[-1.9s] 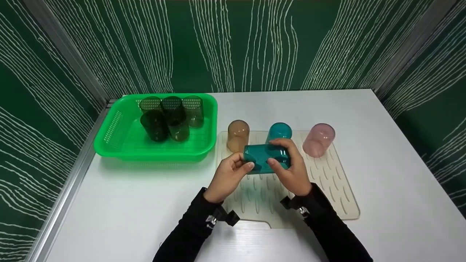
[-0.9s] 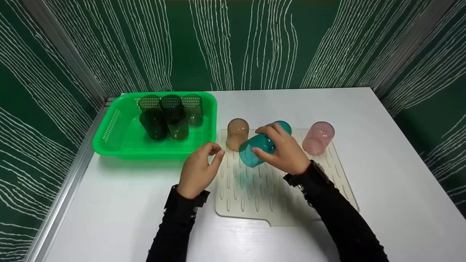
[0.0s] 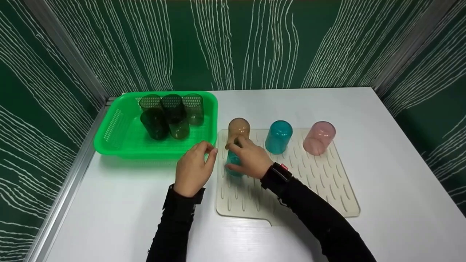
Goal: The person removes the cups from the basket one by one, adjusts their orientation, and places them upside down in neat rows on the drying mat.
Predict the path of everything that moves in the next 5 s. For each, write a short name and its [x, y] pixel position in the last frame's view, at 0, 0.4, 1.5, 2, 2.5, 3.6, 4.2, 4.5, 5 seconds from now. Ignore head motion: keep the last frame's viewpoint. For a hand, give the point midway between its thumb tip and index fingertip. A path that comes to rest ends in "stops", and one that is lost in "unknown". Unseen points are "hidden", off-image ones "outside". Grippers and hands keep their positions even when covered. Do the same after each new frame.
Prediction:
left hand: [225, 149] [226, 148] [225, 148] [225, 149] [226, 149] [201, 115] [193, 114] [192, 120] [189, 123]
right hand: [236, 156] [234, 156] [235, 155] [256, 143] [285, 142] [297, 145] [295, 147] stops

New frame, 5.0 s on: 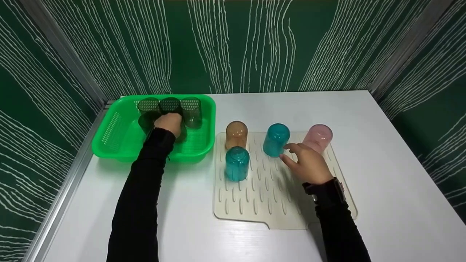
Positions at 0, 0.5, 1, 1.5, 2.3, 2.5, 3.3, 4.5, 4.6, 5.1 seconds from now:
brown translucent plastic cup: [177, 130] [180, 125] [185, 110] [238, 143] [262, 161] [261, 162] [282, 154] [278, 168] stops
left hand: [187, 126] [188, 121] [195, 113] [235, 148] [259, 164] [259, 164] [246, 161] [216, 151] stops
right hand: [292, 151] [292, 151] [291, 147] [290, 141] [275, 151] [274, 153] [294, 143] [280, 157] stops

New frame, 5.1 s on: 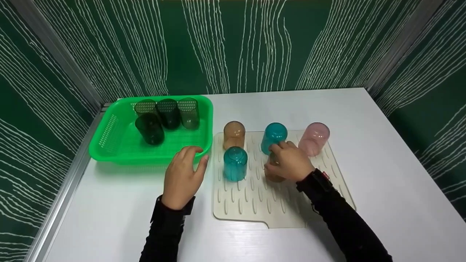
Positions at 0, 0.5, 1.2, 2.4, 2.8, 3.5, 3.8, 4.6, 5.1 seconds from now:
dark gray translucent plastic cup: [150, 129] [150, 129] [150, 129] [150, 129] [150, 129] [151, 130] [153, 127] [190, 106] [257, 145]
left hand: [215, 153] [215, 153] [216, 153] [183, 106] [168, 110] [162, 125] [163, 122] [196, 107] [250, 149]
right hand: [277, 156] [277, 156] [294, 140] [307, 142] [307, 143] [308, 143] [308, 144] [305, 136] [293, 141]

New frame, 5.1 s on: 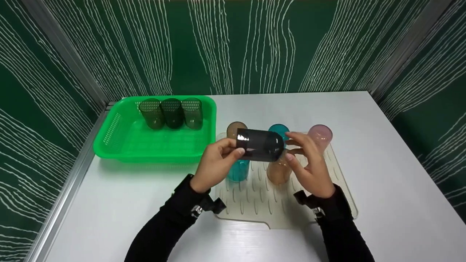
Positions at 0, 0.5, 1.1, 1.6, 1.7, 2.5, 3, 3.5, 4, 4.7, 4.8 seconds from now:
dark gray translucent plastic cup: [260, 145] [272, 159] [273, 162] [280, 158] [283, 157] [315, 153] [323, 162] [323, 167] stops
left hand: [252, 149] [264, 163] [266, 166] [254, 161] [250, 161] [208, 147] [199, 148] stops
right hand: [295, 143] [284, 149] [285, 151] [293, 147] [297, 146] [324, 141] [326, 151] [325, 156] [325, 155] stops

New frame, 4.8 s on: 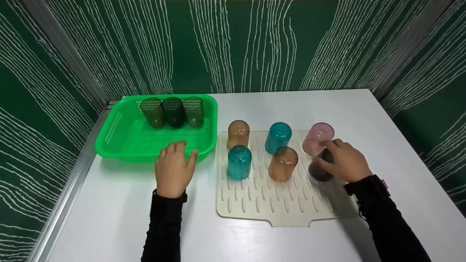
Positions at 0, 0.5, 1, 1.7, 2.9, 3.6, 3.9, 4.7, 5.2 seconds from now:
pink translucent plastic cup: [194, 113] [194, 113] [194, 113] [194, 113] hidden [195, 112] [195, 113] [194, 113] [194, 101]
right hand: [328, 149] [323, 144] [306, 137] [301, 140] [307, 140] [310, 141] [312, 141] [312, 142] [309, 139]

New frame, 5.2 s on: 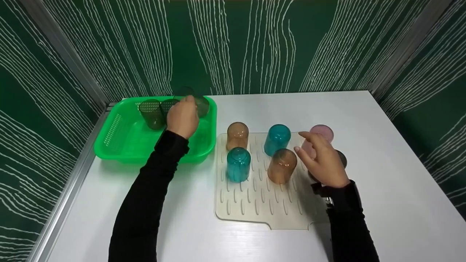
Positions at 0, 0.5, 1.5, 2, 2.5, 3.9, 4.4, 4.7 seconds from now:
pink translucent plastic cup: [192, 103] [238, 116] [274, 162] [274, 164] [276, 164] [237, 197] stops
left hand: [205, 105] [241, 122] [271, 168] [269, 168] [247, 163] [217, 155] stops
right hand: [307, 141] [307, 139] [285, 153] [283, 154] [286, 155] [238, 192] stops

